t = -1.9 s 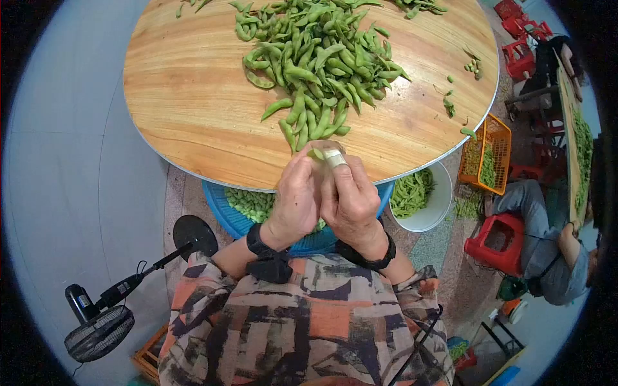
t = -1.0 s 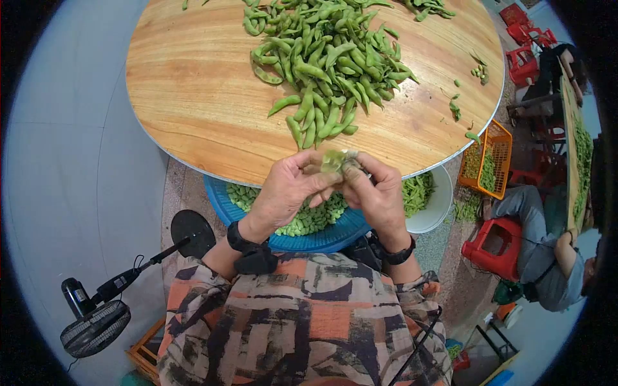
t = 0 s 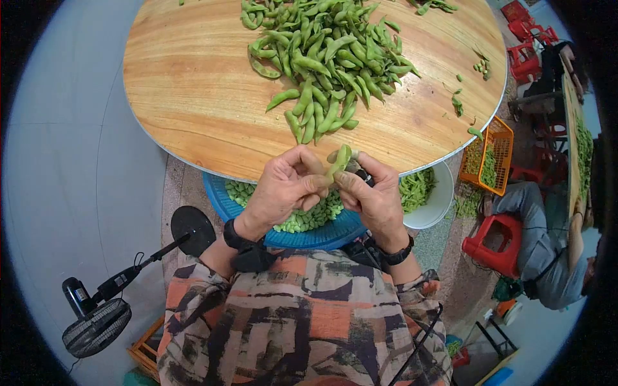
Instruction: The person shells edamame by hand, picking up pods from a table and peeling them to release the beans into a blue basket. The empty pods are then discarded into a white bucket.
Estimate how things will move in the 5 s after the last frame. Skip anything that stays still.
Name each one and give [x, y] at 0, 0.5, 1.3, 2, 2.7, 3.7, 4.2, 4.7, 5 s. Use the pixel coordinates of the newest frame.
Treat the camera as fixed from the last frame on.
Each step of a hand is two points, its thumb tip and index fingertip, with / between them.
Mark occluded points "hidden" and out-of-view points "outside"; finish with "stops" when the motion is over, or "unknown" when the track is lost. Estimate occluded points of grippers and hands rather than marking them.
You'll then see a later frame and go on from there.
green edamame pod: [339, 162] [334, 165] [395, 184] hidden hidden hidden hidden hidden hidden
green edamame pod: [294, 125] [294, 125] [294, 125] [313, 139] [329, 163] [334, 154] [338, 157] [333, 178] [349, 182]
left hand: [326, 179]/[318, 175] [332, 185]/[328, 176] [313, 218]/[330, 214] [301, 148]/[305, 142] [313, 160]/[321, 167] [334, 156]/[335, 142] [329, 168]/[335, 161] [333, 171]/[334, 177] [335, 173]/[337, 175]
right hand: [337, 174]/[332, 157] [337, 175]/[334, 159] [406, 184]/[400, 169] [351, 165]/[342, 146] [344, 160]/[328, 150] [343, 164]/[332, 157] [355, 155]/[353, 141] [338, 168]/[333, 153] [339, 167]/[333, 150]

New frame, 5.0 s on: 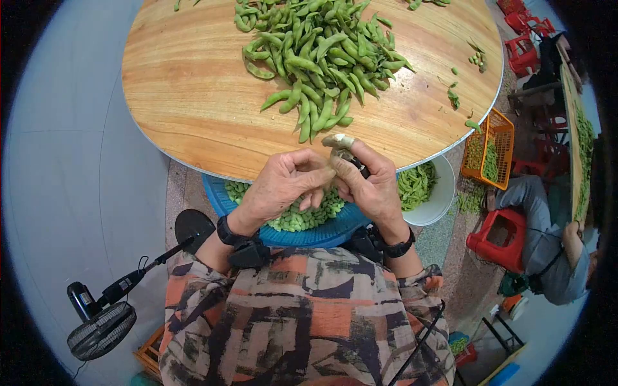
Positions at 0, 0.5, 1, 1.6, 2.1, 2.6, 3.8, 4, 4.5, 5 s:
green edamame pod: [342, 179] [367, 185] [390, 191] hidden hidden hidden hidden hidden hidden hidden
green edamame pod: [275, 98] [275, 98] [275, 98] [271, 96] [314, 123] [326, 143] [321, 153] [314, 151] hidden hidden
yellowish blemished edamame pod: [259, 71] [259, 71] [259, 71] [259, 71] [259, 71] [259, 71] [259, 71] [259, 71] [259, 71] [288, 125]
left hand: [330, 170]/[333, 172] [318, 169]/[326, 169] [305, 226]/[320, 226] [265, 107]/[266, 94] [298, 131]/[296, 127] [311, 145]/[316, 140] [313, 149]/[332, 143] [307, 156]/[327, 140] [254, 114]/[260, 98] [284, 128]/[289, 123]
right hand: [334, 164]/[327, 148] [328, 169]/[323, 146] [401, 168]/[397, 147] [370, 154]/[363, 137] [319, 139]/[308, 138] [337, 150]/[321, 146] [332, 172]/[325, 155] [326, 172]/[326, 153] [460, 192]/[460, 176] [368, 165]/[358, 148]

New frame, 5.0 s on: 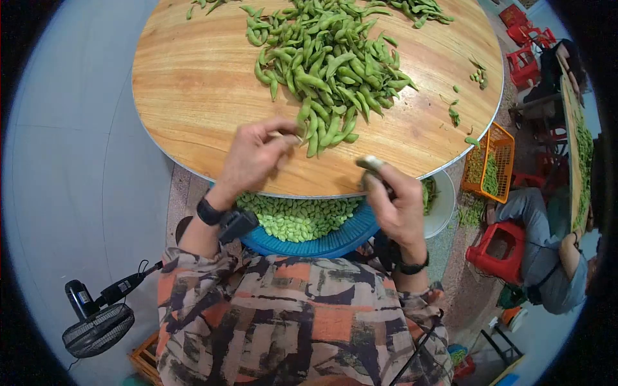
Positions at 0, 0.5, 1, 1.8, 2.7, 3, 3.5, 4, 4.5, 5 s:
yellowish blemished edamame pod: [297, 139] [330, 167] [333, 173] [327, 184] [331, 193] [366, 185] [469, 175] [480, 176] [469, 170] [486, 112]
left hand: [294, 142]/[299, 137] [322, 175]/[324, 167] [334, 176]/[336, 180] [313, 172]/[328, 171] [312, 195]/[321, 186] [303, 180]/[337, 189] [344, 194]/[368, 202] [349, 193]/[371, 184] [443, 92]/[442, 119] [339, 181]/[344, 181]
right hand: [372, 179]/[363, 163] [345, 168]/[338, 155] [344, 182]/[340, 168] [348, 192]/[339, 179] [363, 197]/[359, 184] [392, 181]/[388, 169] [480, 185]/[483, 172] [488, 186]/[489, 175] [480, 179]/[481, 164] [499, 125]/[494, 115]

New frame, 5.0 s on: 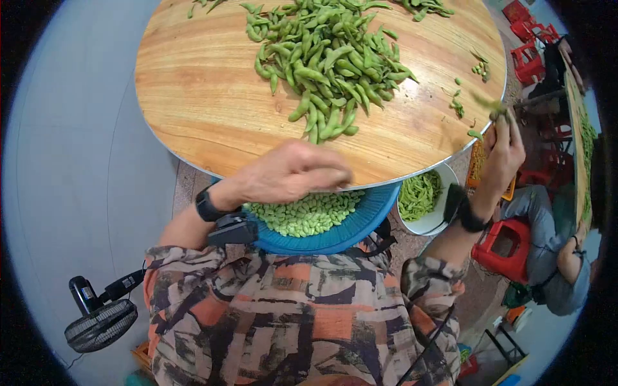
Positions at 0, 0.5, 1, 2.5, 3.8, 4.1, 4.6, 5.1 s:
yellowish blemished edamame pod: [489, 103] [484, 76] stops
green edamame pod: [273, 83] [273, 72] [324, 150] [326, 179] [335, 184] [336, 188] [331, 187] [323, 194]
left hand: [338, 173]/[344, 174] [273, 80]/[263, 77] [316, 167]/[315, 156] [328, 175]/[332, 170] [330, 187]/[331, 174] [327, 193]/[328, 183] [331, 194]/[333, 192] [330, 206]/[338, 188]
right hand: [503, 117]/[498, 107] [434, 136]/[433, 119] [334, 160]/[322, 152] [344, 196]/[338, 186] [351, 182]/[346, 167] [348, 185]/[347, 163] [342, 187]/[342, 164] [337, 197]/[336, 182]

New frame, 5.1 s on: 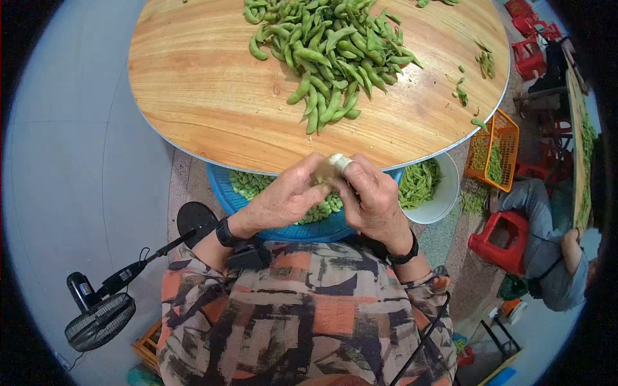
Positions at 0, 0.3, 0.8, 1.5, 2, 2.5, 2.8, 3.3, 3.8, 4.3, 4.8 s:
green edamame pod: [323, 178] [327, 179] [346, 188] hidden hidden hidden hidden hidden hidden hidden hidden
green edamame pod: [346, 108] [346, 108] [346, 108] [347, 120] [345, 137] [332, 147] [323, 153] [340, 148] [346, 158] [316, 157] hidden
left hand: [330, 190]/[338, 172] [325, 187]/[332, 167] [323, 199]/[336, 189] [341, 130]/[343, 122] [333, 138]/[337, 135] [351, 156]/[347, 157] [327, 157]/[338, 141] [333, 164]/[328, 167] [325, 175]/[328, 175] [322, 169]/[326, 161] [341, 120]/[343, 111]
right hand: [337, 181]/[336, 165] [339, 181]/[337, 160] [364, 179]/[360, 163] [406, 148]/[401, 131] [360, 145]/[353, 126] [354, 162]/[347, 147] [341, 162]/[337, 146] [347, 167]/[332, 157] [354, 172]/[337, 164] [337, 178]/[333, 161] [459, 198]/[456, 185]

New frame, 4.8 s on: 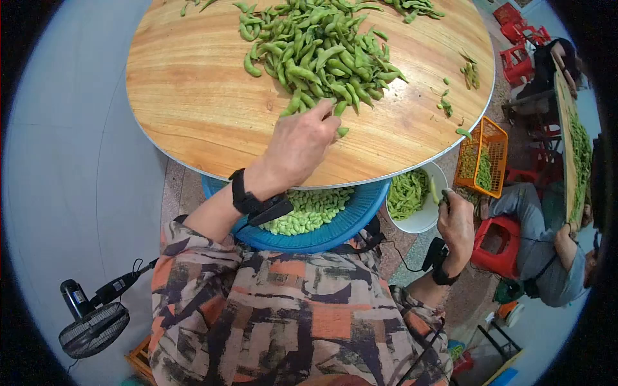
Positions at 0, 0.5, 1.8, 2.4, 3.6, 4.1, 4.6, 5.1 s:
green edamame pod: [341, 131] [348, 132] [345, 130] [332, 152] [328, 141] [331, 165] [333, 165] [316, 153]
left hand: [330, 133]/[332, 126] [340, 140]/[340, 138] [339, 138]/[335, 136] [336, 161]/[334, 161] [316, 159]/[316, 156] [320, 174]/[319, 172] [330, 162]/[332, 170] [318, 162]/[332, 152]
right hand: [445, 204]/[443, 192] [356, 143]/[351, 129] [356, 147]/[348, 133] [349, 165]/[342, 149] [336, 156]/[321, 147] [343, 167]/[330, 172] [341, 179]/[336, 163] [326, 178]/[328, 156]

